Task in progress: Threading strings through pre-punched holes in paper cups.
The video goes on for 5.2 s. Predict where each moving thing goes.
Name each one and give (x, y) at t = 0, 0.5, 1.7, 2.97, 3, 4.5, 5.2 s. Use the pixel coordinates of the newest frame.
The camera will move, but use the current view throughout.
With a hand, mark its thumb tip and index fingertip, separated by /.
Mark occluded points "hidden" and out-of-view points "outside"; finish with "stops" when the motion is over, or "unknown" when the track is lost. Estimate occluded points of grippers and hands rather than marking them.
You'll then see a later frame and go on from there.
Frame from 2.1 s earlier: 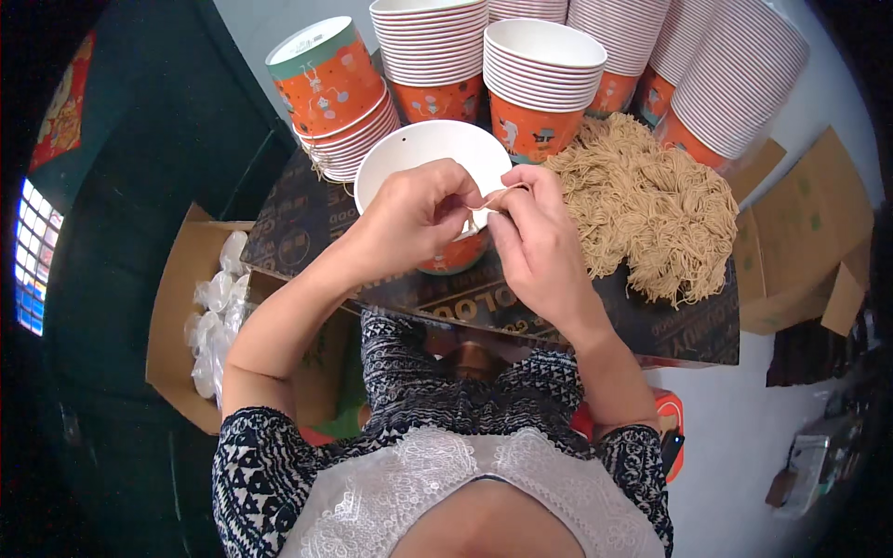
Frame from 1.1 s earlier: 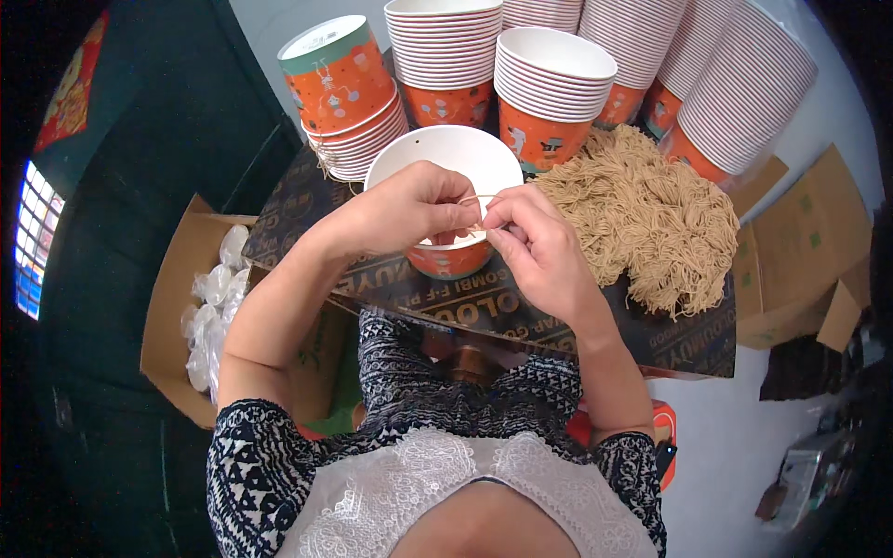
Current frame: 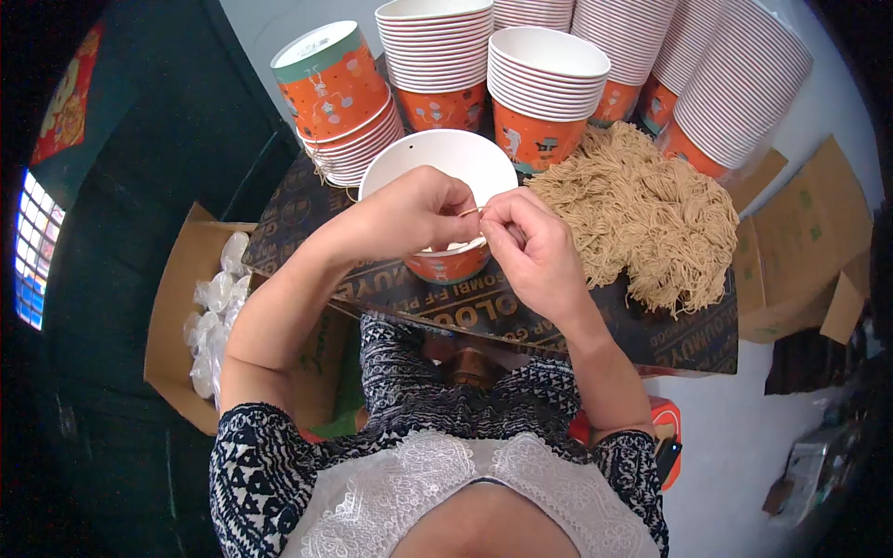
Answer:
orange paper cup with white inside: (441, 198) (440, 197) (446, 195) (460, 197) stops
tan string: (476, 211) (478, 213) (490, 214) (490, 236) (490, 237) (497, 245) (495, 244)
left hand: (477, 231)/(463, 237) (474, 232)/(466, 241) (478, 223)/(472, 217) (471, 227)/(469, 222) (472, 229)/(469, 223) (474, 255)/(480, 250) (480, 244)/(479, 239)
right hand: (486, 227)/(490, 225) (487, 227)/(492, 226) (500, 220)/(500, 217) (504, 258)/(509, 251) (504, 258)/(509, 251) (499, 240)/(506, 238) (495, 249)/(500, 246)

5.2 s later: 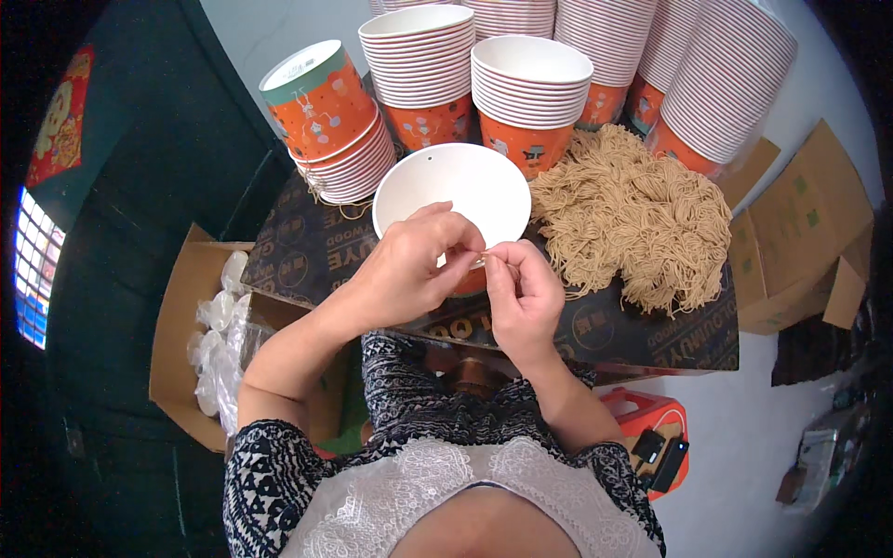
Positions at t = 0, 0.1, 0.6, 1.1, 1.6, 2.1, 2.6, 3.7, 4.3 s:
orange paper cup with white inside: (453, 209) (452, 210) (453, 210) (453, 209) (442, 216) (419, 209) (445, 213) stops
tan string: (483, 255) (484, 256) (484, 256) (490, 271) (482, 287) (479, 313) (522, 228) (486, 266) (505, 182)
left hand: (468, 256)/(467, 252) (469, 259)/(469, 252) (475, 265)/(470, 255) (457, 254)/(458, 253) (371, 257)/(399, 237) (491, 219)/(482, 179) (462, 316)/(473, 306) (442, 360)/(436, 361) (369, 240)/(375, 222)
right hand: (484, 260)/(488, 257) (487, 260)/(488, 259) (489, 259)/(486, 261) (508, 287)/(508, 283) (516, 331)/(513, 315) (466, 392)/(453, 390) (602, 259)/(579, 267) (468, 355)/(466, 345) (683, 331)/(675, 330)

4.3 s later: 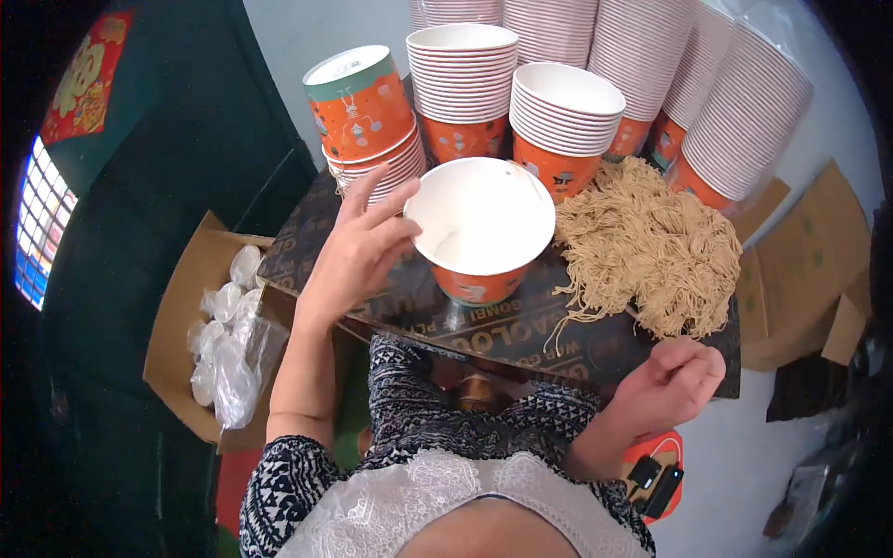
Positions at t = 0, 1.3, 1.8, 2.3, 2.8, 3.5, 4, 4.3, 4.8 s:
orange paper cup with white inside: (480, 229) (467, 245) (459, 240) (461, 238) (466, 246) (472, 250) stops
tan string: (541, 202) (529, 225) (523, 223) (533, 229) (531, 237) (521, 252) (522, 266) stops
left hand: (403, 245)/(412, 227) (443, 280)/(445, 276) (481, 281)/(494, 272) (488, 270)/(476, 276) (506, 266)/(499, 276) (514, 294)/(512, 294) (518, 291)/(515, 284) (519, 292)/(518, 285) (516, 288)/(519, 278)
right hand: (695, 354)/(688, 352) (513, 307)/(523, 307) (504, 296)/(515, 293) (535, 304)/(536, 293) (532, 284)/(528, 267) (530, 249)/(518, 219) (543, 283)/(548, 272) (534, 282)/(541, 277) (530, 292)/(536, 286)

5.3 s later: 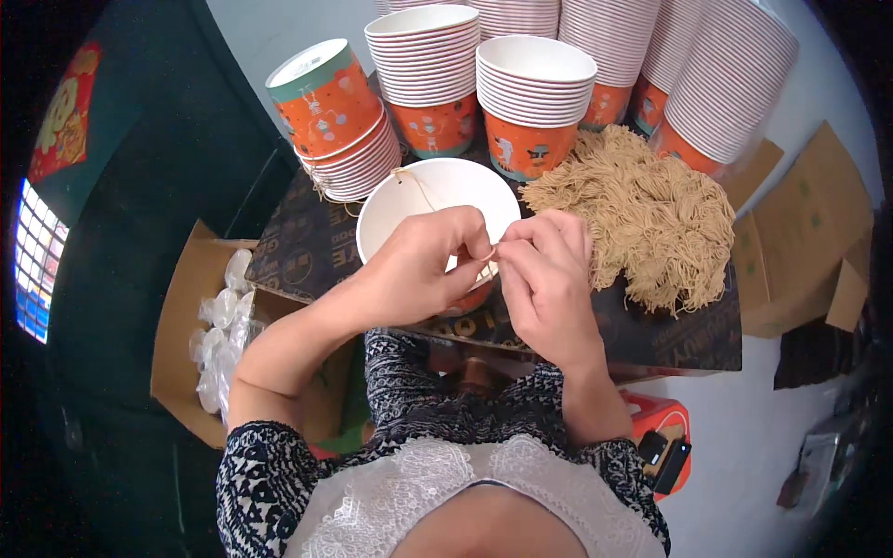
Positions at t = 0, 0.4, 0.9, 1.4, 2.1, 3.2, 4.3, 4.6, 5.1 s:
tan string: (491, 257) (487, 257) (485, 257) (482, 254) (478, 254) (475, 261) (473, 256) (474, 258) (467, 250)
left hand: (479, 271)/(478, 262) (475, 277)/(476, 263) (475, 269)/(471, 260) (463, 262)/(464, 253) (465, 262)/(461, 251) (455, 243)/(448, 248) (465, 258)/(461, 251) (461, 249)/(459, 248) (455, 246)/(454, 242)
right hand: (507, 263)/(503, 252) (500, 271)/(486, 252) (504, 268)/(498, 259) (496, 262)/(489, 253) (488, 260)/(479, 247) (506, 275)/(510, 272) (491, 272)/(497, 268) (484, 274)/(491, 270) (476, 281)/(481, 276)

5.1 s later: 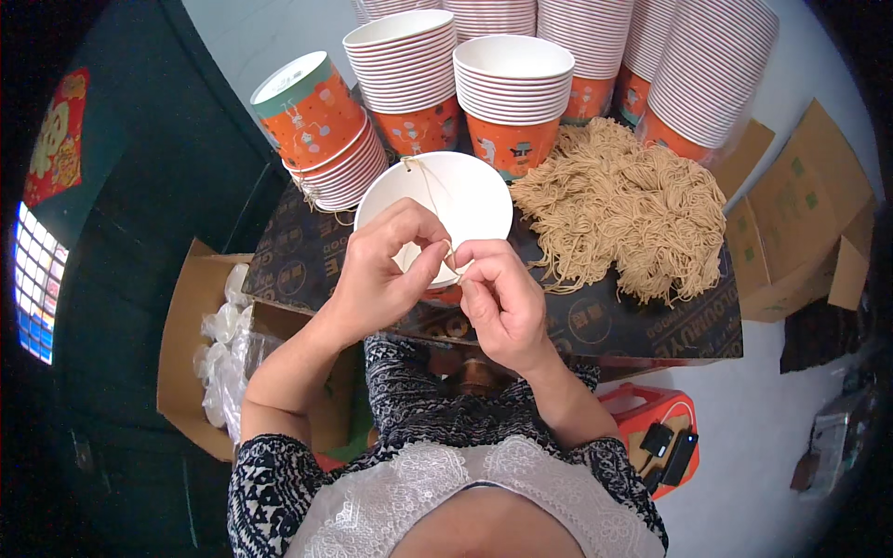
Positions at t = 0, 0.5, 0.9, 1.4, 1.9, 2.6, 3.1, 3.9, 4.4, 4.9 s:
orange paper cup with white inside: (435, 222) (440, 224) (443, 222) (440, 221) (430, 217) (428, 220) (425, 220) (430, 218) (434, 221) (457, 210)
tan string: (451, 251) (453, 238) (469, 243) (468, 225) (473, 228) (466, 226) (464, 224) (467, 223) (495, 217) (518, 225)
left hand: (439, 248)/(438, 244) (442, 244)/(441, 245) (449, 255)/(445, 250) (445, 285)/(450, 280) (451, 281)/(453, 275) (440, 280)/(449, 270) (451, 287)/(460, 273) (461, 290)/(457, 279) (441, 277)/(441, 273) (406, 242)/(391, 218)
right hand: (462, 282)/(466, 276) (462, 287)/(463, 285) (477, 274)/(482, 270) (481, 267)/(488, 262) (475, 273)/(477, 273) (476, 282)/(475, 282) (474, 280)/(472, 280) (473, 282)/(473, 287) (504, 278)/(515, 277) (480, 291)/(486, 288)

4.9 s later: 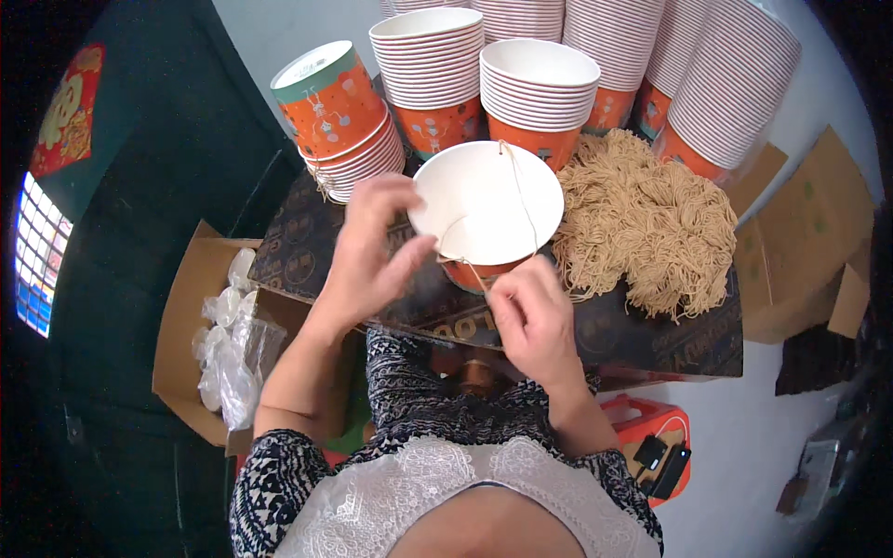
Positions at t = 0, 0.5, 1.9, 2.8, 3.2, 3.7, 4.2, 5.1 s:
orange paper cup with white inside: (487, 213) (414, 238) (320, 96) (328, 78) stops
tan string: (532, 230) (460, 312) (367, 208) stops
orange paper cup with white inside: (540, 70) (540, 70) (540, 70) (549, 67) (555, 65) (553, 62) (552, 64) (563, 45)
left hand: (422, 240)/(409, 214) (328, 228)/(331, 237) (392, 142)/(383, 127) (508, 79)/(512, 78) (530, 76)/(526, 75) (538, 70)/(534, 68) (534, 62)/(535, 60) (531, 42)/(537, 33)
right hand: (493, 294)/(500, 292) (481, 351)/(462, 331) (566, 321)/(554, 311) (553, 320)/(547, 307) stops

